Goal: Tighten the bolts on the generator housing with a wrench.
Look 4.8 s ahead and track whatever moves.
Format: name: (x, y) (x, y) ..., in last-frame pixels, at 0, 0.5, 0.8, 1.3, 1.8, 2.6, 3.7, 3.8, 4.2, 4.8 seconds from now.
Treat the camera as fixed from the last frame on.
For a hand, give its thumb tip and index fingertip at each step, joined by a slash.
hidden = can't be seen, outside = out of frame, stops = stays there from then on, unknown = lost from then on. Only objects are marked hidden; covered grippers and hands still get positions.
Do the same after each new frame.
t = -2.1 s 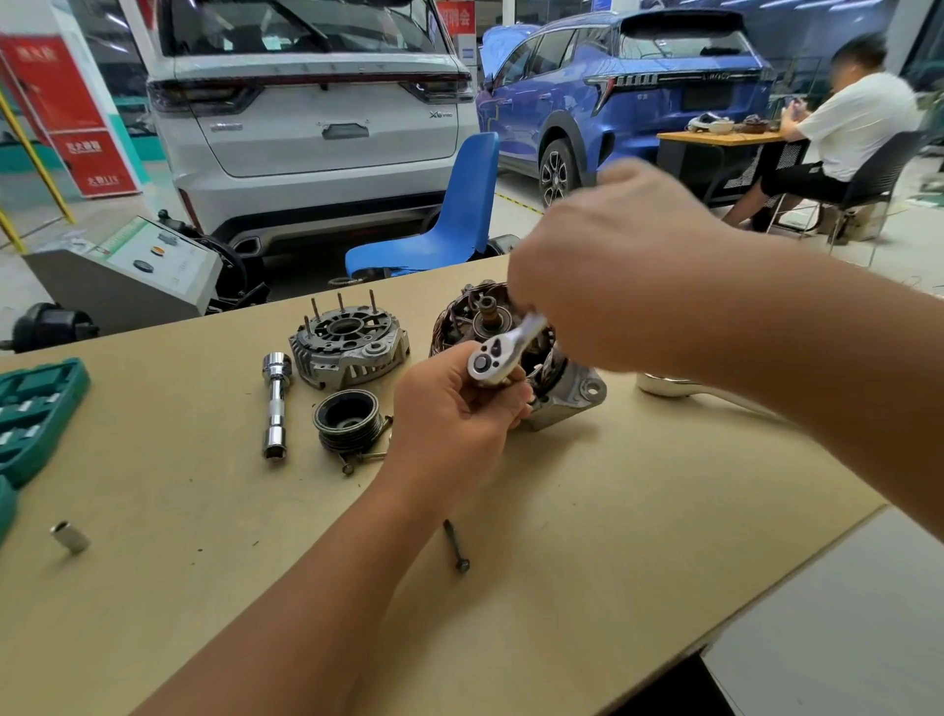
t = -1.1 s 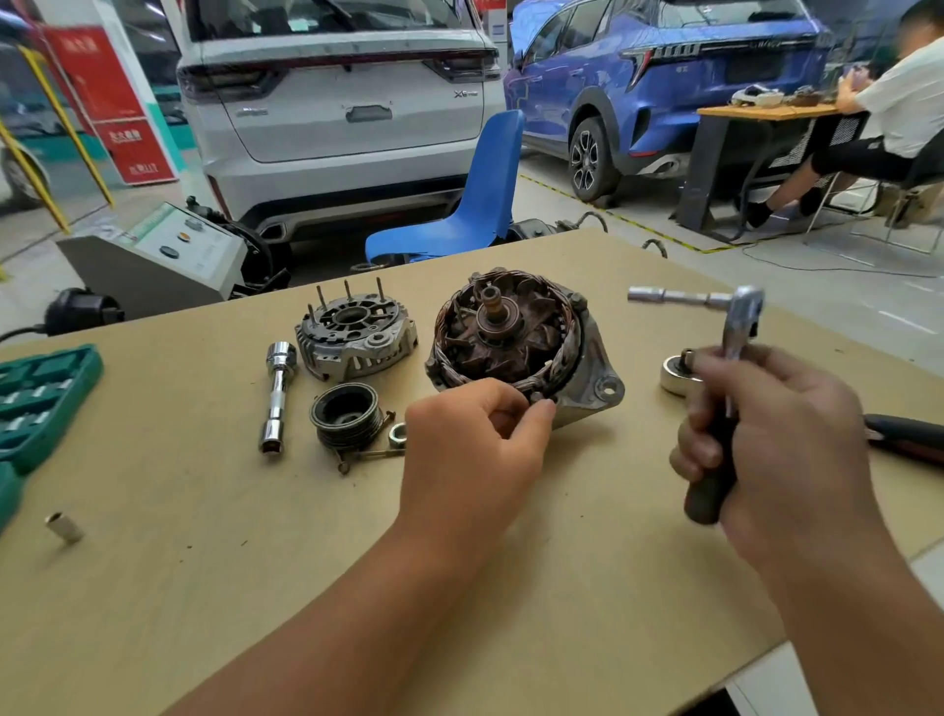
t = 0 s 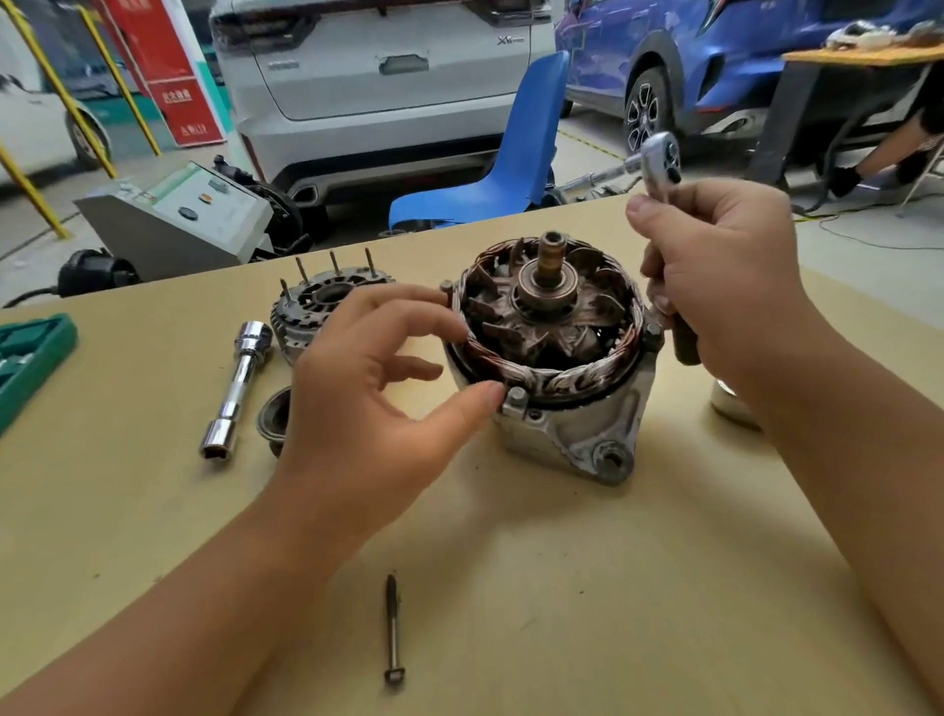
small ratchet wrench with black grip: (667, 229) (669, 241) (666, 241) (660, 217) (614, 213) (560, 323) (485, 345) (472, 362) (457, 347) (424, 297)
generator housing with rotor and copper windings: (553, 347) (531, 355) (531, 358) (512, 356) (502, 355) (498, 362) (482, 372) (481, 376) (458, 392) (498, 370)
left hand: (498, 391)/(472, 327) (516, 420)/(477, 414) (511, 435)/(492, 422) (489, 416)/(473, 427) (475, 412)/(462, 407) (462, 425)/(459, 380) (474, 415)/(462, 393) (475, 410)/(461, 388) (451, 376)/(452, 397) (471, 381)/(445, 400)
right hand: (635, 195)/(634, 227) (631, 212)/(637, 238) (629, 216)/(633, 239) (625, 200)/(626, 228) (583, 210)/(575, 217) (497, 378)/(559, 380) (425, 373)/(515, 389) (411, 378)/(494, 380) (436, 353)/(478, 356) (457, 232)/(455, 272)

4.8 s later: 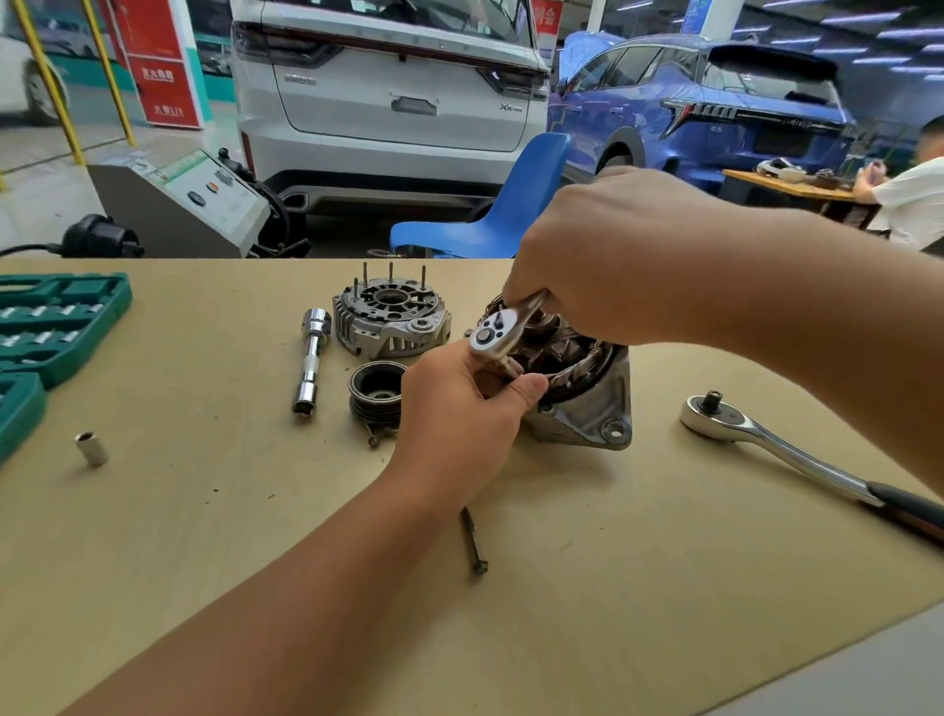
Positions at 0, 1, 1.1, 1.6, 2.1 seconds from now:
small ratchet wrench with black grip: (531, 307) (548, 332) (554, 316) (509, 345) (520, 328)
generator housing with rotor and copper windings: (562, 366) (565, 374) (566, 373) (559, 390) (574, 384)
left hand: (540, 372)/(520, 383) (532, 381)/(530, 383) (534, 376)/(527, 384) (528, 390)/(530, 396) (533, 380)/(528, 393)
right hand: (564, 269)/(557, 294) (574, 306)/(585, 306) (577, 290)/(598, 286) (535, 302)/(532, 302) (558, 288)/(568, 288)

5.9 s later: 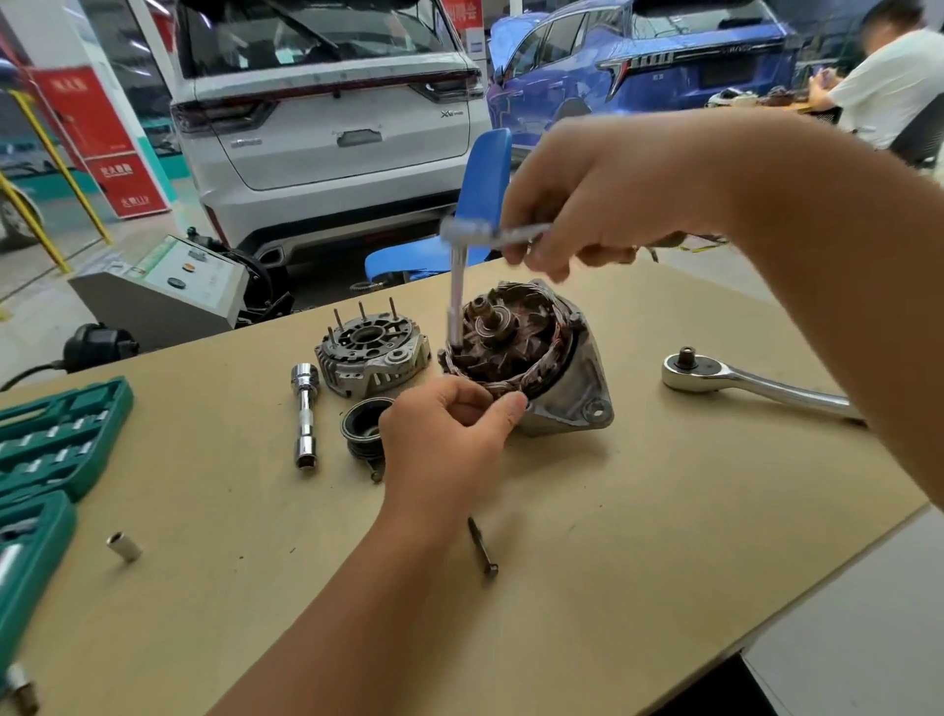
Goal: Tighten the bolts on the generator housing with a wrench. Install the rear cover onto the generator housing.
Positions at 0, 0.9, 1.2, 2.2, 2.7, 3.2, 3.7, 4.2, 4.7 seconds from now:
small ratchet wrench with black grip: (531, 233) (606, 289) (620, 281) (579, 398) stops
generator housing with rotor and copper windings: (524, 357) (534, 349) (536, 345) (522, 355) (514, 357) (551, 364) (493, 371) (491, 367) (508, 377)
silver rear cover with studs: (372, 354) (372, 354) (372, 354) (372, 354) (372, 354) (372, 354) (372, 354) (377, 337) (379, 254)
left hand: (523, 393)/(505, 407) (513, 398)/(517, 419) (473, 360)/(465, 369) (453, 316)/(478, 333) (455, 310)/(467, 317) (487, 264)/(473, 305) (379, 345)/(357, 331) (424, 341)/(378, 326) (379, 277)/(373, 265)
right hand: (533, 267)/(526, 275) (576, 336)/(577, 302) (575, 313)/(598, 293) (596, 260)/(579, 280) (563, 276)/(569, 314) (572, 273)/(563, 311) (514, 301)/(497, 315) (522, 290)/(503, 324) (538, 271)/(506, 295)

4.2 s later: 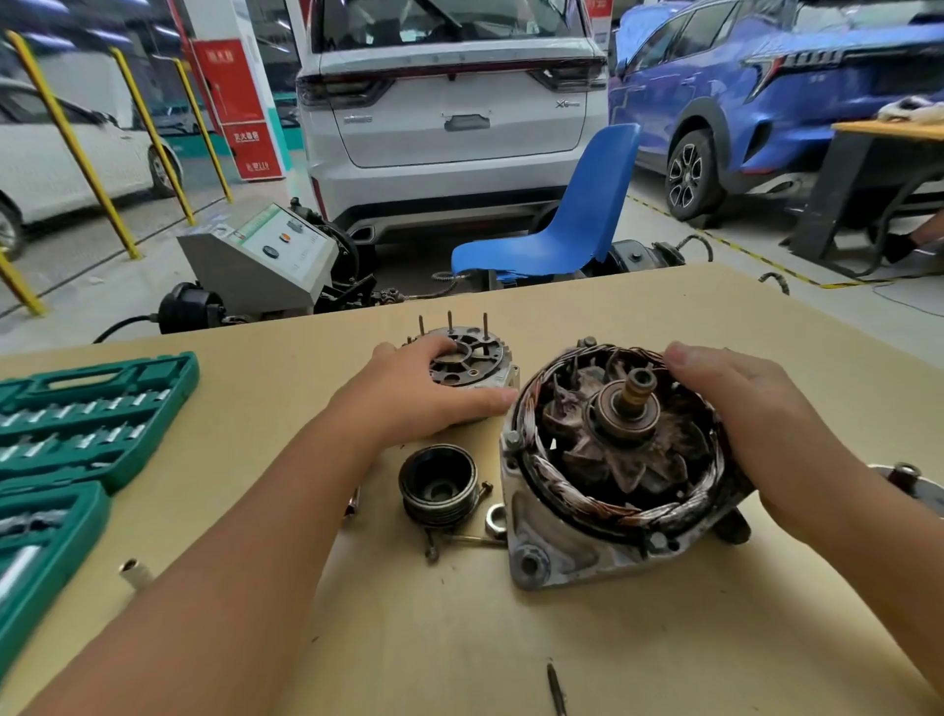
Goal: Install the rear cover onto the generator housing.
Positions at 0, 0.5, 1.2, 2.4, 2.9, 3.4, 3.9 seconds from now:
generator housing with rotor and copper windings: (619, 461) (646, 485) (646, 485) (646, 485) (622, 504) (586, 466) (575, 443)
silver rear cover with studs: (460, 366) (492, 277) (723, 403) (667, 460) (629, 443) (564, 387) (560, 376)
left hand: (521, 389)/(461, 346) (485, 313)/(475, 286) (820, 701)/(696, 380) (583, 702)/(653, 367) (597, 542)/(603, 373) (548, 493)/(573, 356) (498, 414)/(542, 371)
right hand: (680, 353)/(633, 386) (707, 328)/(642, 346) (759, 372)/(706, 278) (747, 529)/(670, 337) (709, 560)/(667, 321) (642, 452)/(639, 314) (631, 500)/(636, 291)

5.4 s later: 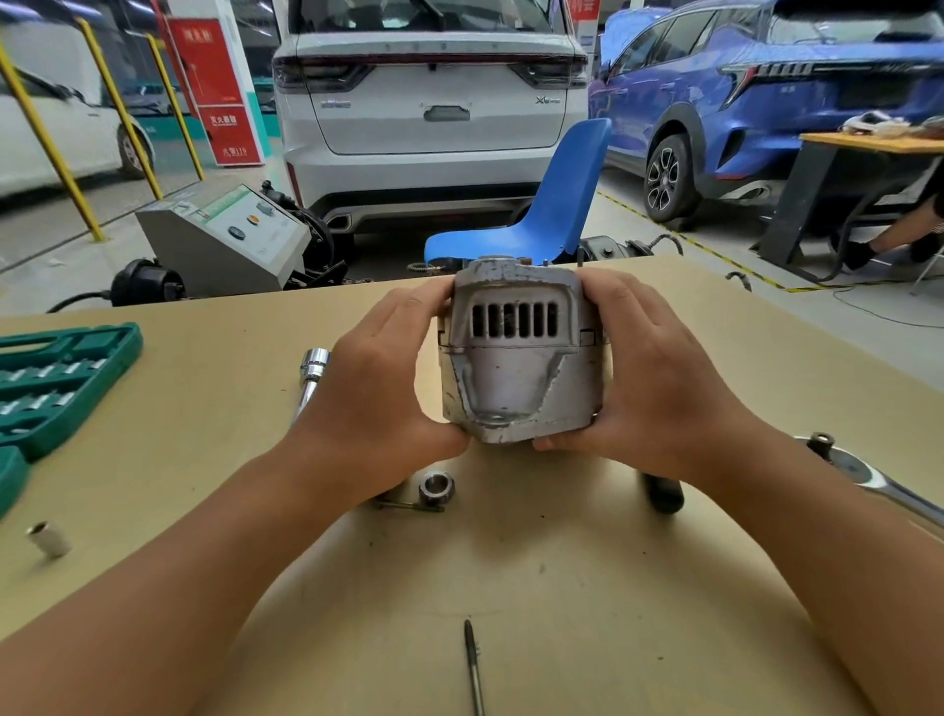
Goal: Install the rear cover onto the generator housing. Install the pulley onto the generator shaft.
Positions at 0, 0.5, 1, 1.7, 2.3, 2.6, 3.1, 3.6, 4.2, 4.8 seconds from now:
generator housing with rotor and copper windings: (521, 375) (540, 374) (541, 373) (549, 335) (548, 348) (554, 349) (543, 360) (555, 358) stops
silver rear cover with studs: (521, 301) (544, 299) (545, 300) (553, 253) (566, 258) (593, 271) (601, 285) (605, 279) stops
black grooved pulley: (370, 456) (370, 456) (370, 456) (370, 456) (370, 456) (370, 456) (369, 427) (470, 405) stops
left hand: (468, 423)/(458, 283) (494, 417)/(485, 288) (492, 418)/(488, 284) (501, 397)/(528, 281) (496, 391)/(520, 282) (476, 387)/(464, 268) (378, 466)/(404, 394) (508, 456)/(459, 373) (517, 402)/(460, 362) (509, 409)/(457, 361)
right hand: (529, 436)/(557, 281) (571, 449)/(586, 271) (557, 432)/(579, 264) (564, 411)/(587, 221) (562, 374)/(593, 241) (557, 383)/(614, 237) (566, 394)/(632, 233) (592, 412)/(631, 235) (577, 413)/(637, 225) (573, 415)/(633, 224)

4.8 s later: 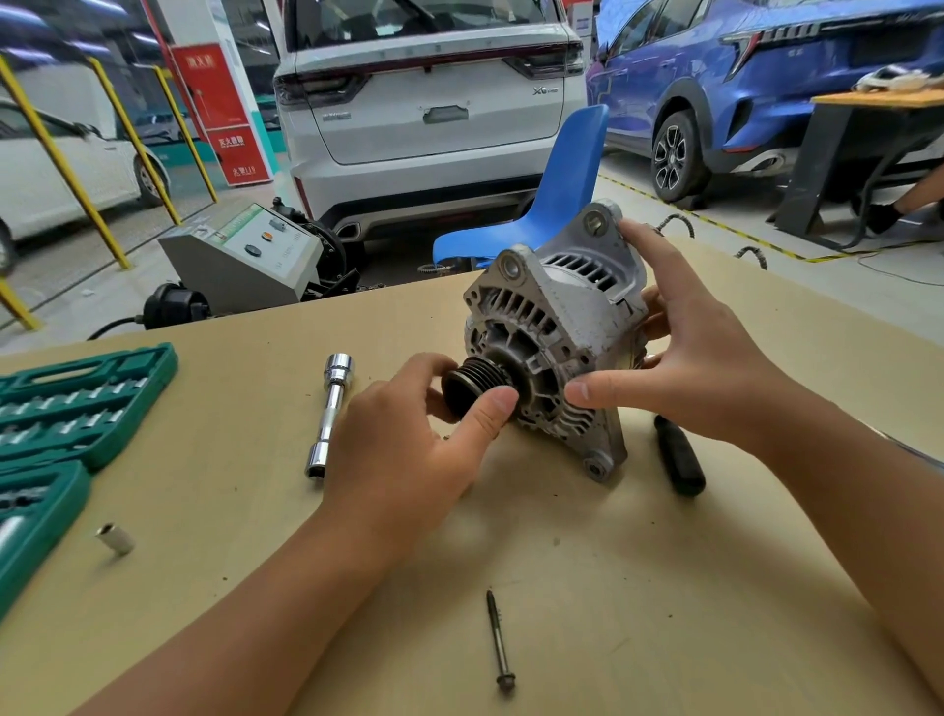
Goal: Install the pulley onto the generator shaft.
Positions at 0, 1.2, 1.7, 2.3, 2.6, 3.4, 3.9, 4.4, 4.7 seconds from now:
left hand: (513, 395)/(465, 355) (516, 377)/(470, 348) (531, 416)/(491, 346) (528, 393)/(481, 337) (526, 372)/(481, 345) (541, 406)/(480, 327) (542, 404)/(483, 323) (473, 355)/(456, 356) (505, 371)/(478, 371)

